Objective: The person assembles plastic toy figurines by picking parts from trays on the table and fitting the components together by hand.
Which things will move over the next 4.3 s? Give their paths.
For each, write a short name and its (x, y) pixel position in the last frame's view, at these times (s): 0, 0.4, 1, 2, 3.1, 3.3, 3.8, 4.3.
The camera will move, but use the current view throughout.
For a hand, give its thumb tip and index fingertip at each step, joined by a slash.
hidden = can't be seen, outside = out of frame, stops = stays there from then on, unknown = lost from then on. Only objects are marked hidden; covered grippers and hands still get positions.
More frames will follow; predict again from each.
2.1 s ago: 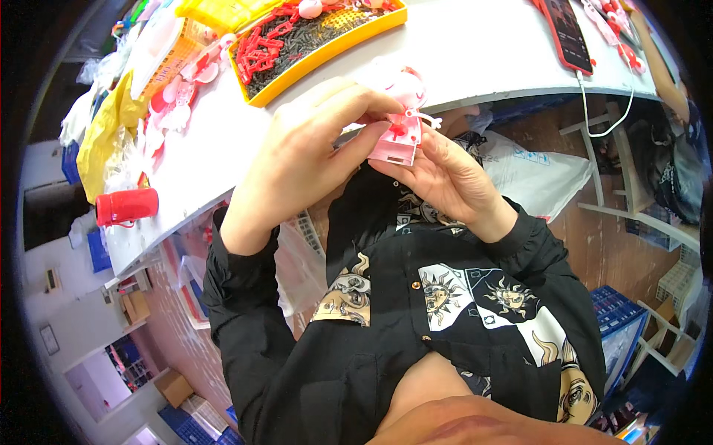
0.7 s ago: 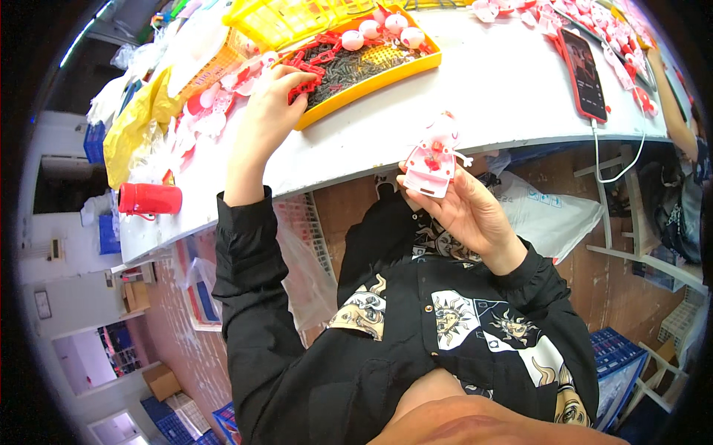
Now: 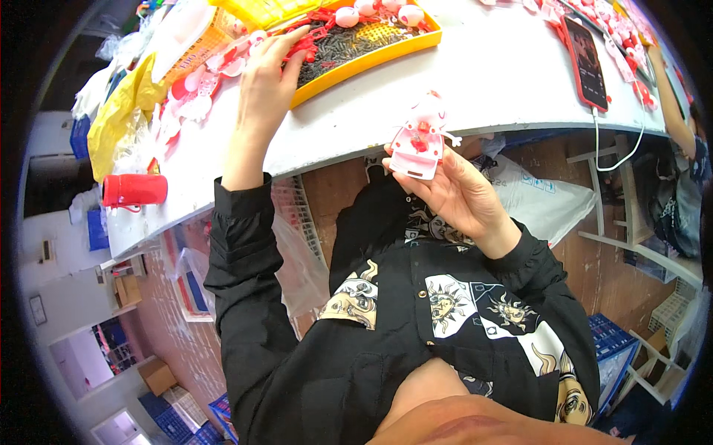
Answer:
pink and red pig toy half with arms: (421, 137) (427, 135) (430, 141) (438, 143) (413, 147) (388, 153) (313, 134) (307, 131)
pink and red pig toy cover shell: hidden hidden hidden (195, 111) (249, 131) (252, 132) (260, 148) (258, 143)
left hand: (300, 51)/(304, 28) (289, 46)/(294, 25) (288, 110)/(287, 98) (210, 112)/(200, 109) (258, 130)/(242, 120) (261, 139)/(244, 125) (276, 187)/(233, 145) (266, 193)/(233, 147)
right hand: (446, 150)/(412, 132) (453, 153)/(416, 130) (453, 164)/(414, 132) (466, 162)/(422, 131) (433, 168)/(402, 143) (408, 171)/(378, 146) (328, 169)/(310, 132) (310, 184)/(302, 131)

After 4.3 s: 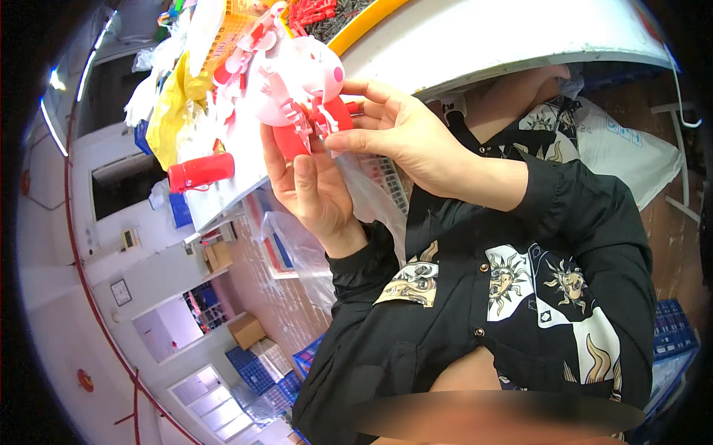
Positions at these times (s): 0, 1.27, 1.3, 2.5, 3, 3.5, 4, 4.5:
pink and red pig toy half with arms: (324, 91) (335, 80) (336, 80) (446, 241) (454, 265) (458, 270) (456, 265) (443, 204)
pink and red pig toy cover shell: (281, 113) (297, 95) (297, 94) (441, 230) (449, 254) (455, 258) (454, 255) (458, 207)
left hand: (295, 160)/(261, 122) (314, 147)/(276, 103) (316, 146)/(277, 103) (444, 257)/(429, 220) (452, 275)/(440, 247) (458, 281)/(447, 256) (456, 275)/(449, 254) (426, 215)/(438, 200)
right hand: (334, 145)/(324, 91) (343, 144)/(337, 82) (344, 145)/(337, 83) (458, 244)/(442, 199) (470, 271)/(455, 245) (476, 265)/(465, 251) (471, 264)/(470, 253) (458, 165)/(437, 162)

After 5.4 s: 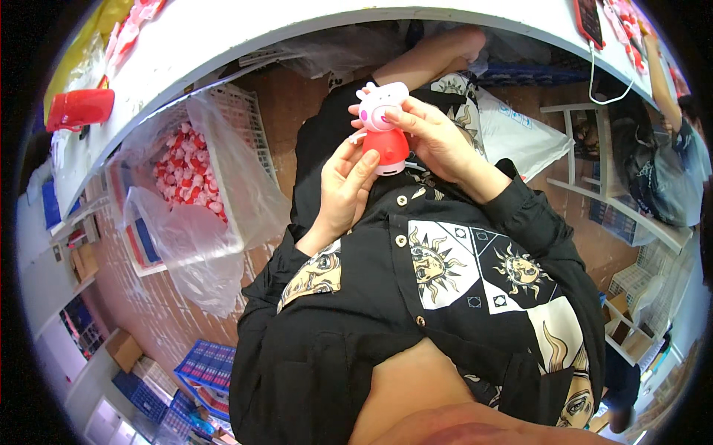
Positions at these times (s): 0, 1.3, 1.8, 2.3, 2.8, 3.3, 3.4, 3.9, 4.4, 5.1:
pink and red pig toy half with arms: (379, 130) (368, 162) (378, 173) (378, 172) (382, 172) (389, 119) (384, 103) (421, 29) (424, 36) (415, 37)
pink and red pig toy cover shell: (400, 133) (386, 159) (396, 178) (397, 175) (399, 175) (407, 108) (409, 92) outside (409, 9) (405, 10)
left hand: (370, 153)/(375, 131) (361, 133)/(370, 121) (372, 136)/(378, 130) (380, 139)/(387, 133) (387, 138)/(397, 135) (395, 149)/(366, 88) (397, 140)/(361, 72) (416, 55)/outside (395, 43)/(436, 5) (386, 44)/(435, 12)
right hand: (391, 107)/(370, 100) (377, 128)/(367, 117) (365, 170)/(362, 137) (377, 161)/(368, 146) (390, 158)/(374, 148) (424, 84)/(393, 76) (435, 56)/(397, 43) (408, 33)/(406, 6) (407, 33)/(390, 10) (397, 45)/(383, 12)

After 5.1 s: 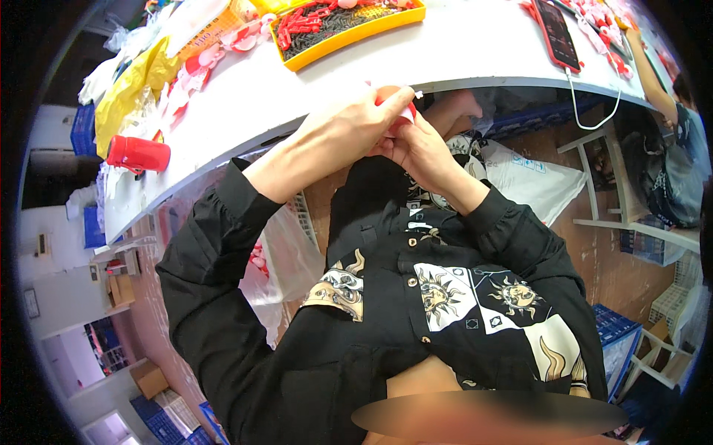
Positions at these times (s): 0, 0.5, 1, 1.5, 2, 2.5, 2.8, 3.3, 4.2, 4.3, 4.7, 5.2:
pink and red pig toy half with arms: (405, 113) (405, 123) (402, 125) (396, 110) (409, 118) (403, 155) (397, 155) (396, 148) (409, 108) (389, 107) (352, 94) hidden
pink and red pig toy cover shell: (388, 96) (386, 97) (387, 100) (394, 80) (352, 79) (357, 74) (357, 74) (357, 74) (343, 62) (341, 81) (302, 92) hidden
left hand: (381, 125)/(413, 91) (385, 127)/(415, 96) (383, 130)/(418, 97) (383, 102)/(409, 74) (327, 83)/(364, 59) (377, 170)/(380, 144) (387, 182)/(392, 165) (387, 167)/(389, 150) (345, 98)/(321, 63) (333, 121)/(316, 78) (296, 140)/(270, 90) unknown
right hand: (392, 124)/(378, 96) (391, 132)/(377, 97) (389, 132)/(374, 101) (395, 134)/(380, 118) (408, 146)/(392, 130) (401, 193)/(392, 158) (397, 190)/(387, 159) (430, 160)/(383, 150) (432, 121)/(397, 104) (409, 126)/(381, 100) (349, 136)/(342, 92) unknown

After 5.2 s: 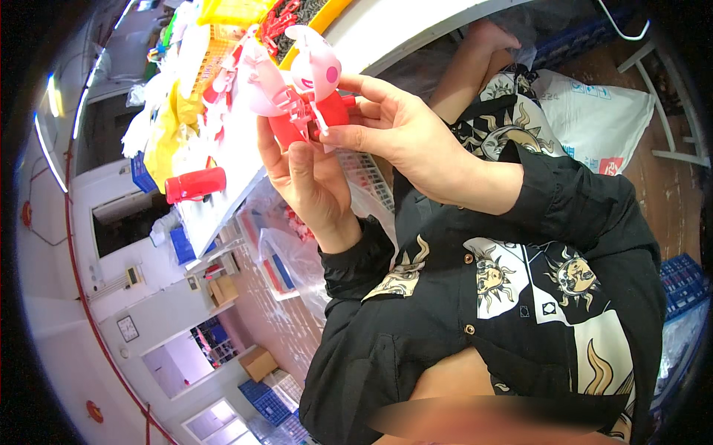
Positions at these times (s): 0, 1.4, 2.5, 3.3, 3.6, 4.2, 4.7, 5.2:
pink and red pig toy half with arms: hidden (340, 66) (436, 213) (447, 227) (418, 172) (440, 161) (439, 192) (444, 199)
pink and red pig toy cover shell: hidden (302, 72) (429, 202) (443, 215) (431, 174) (456, 157) (443, 202) (448, 208)

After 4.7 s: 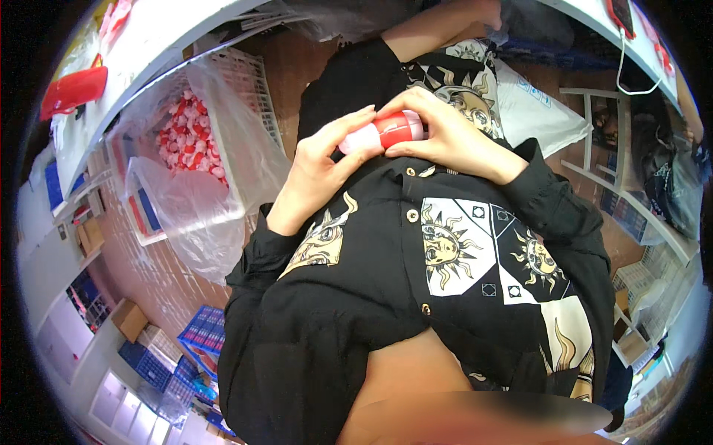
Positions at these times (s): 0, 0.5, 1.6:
left hand: (373, 152)/(372, 114) (370, 158)/(366, 133) (362, 146)/(367, 124)
right hand: (392, 152)/(390, 115) (407, 163)/(390, 119) (402, 155)/(394, 120)

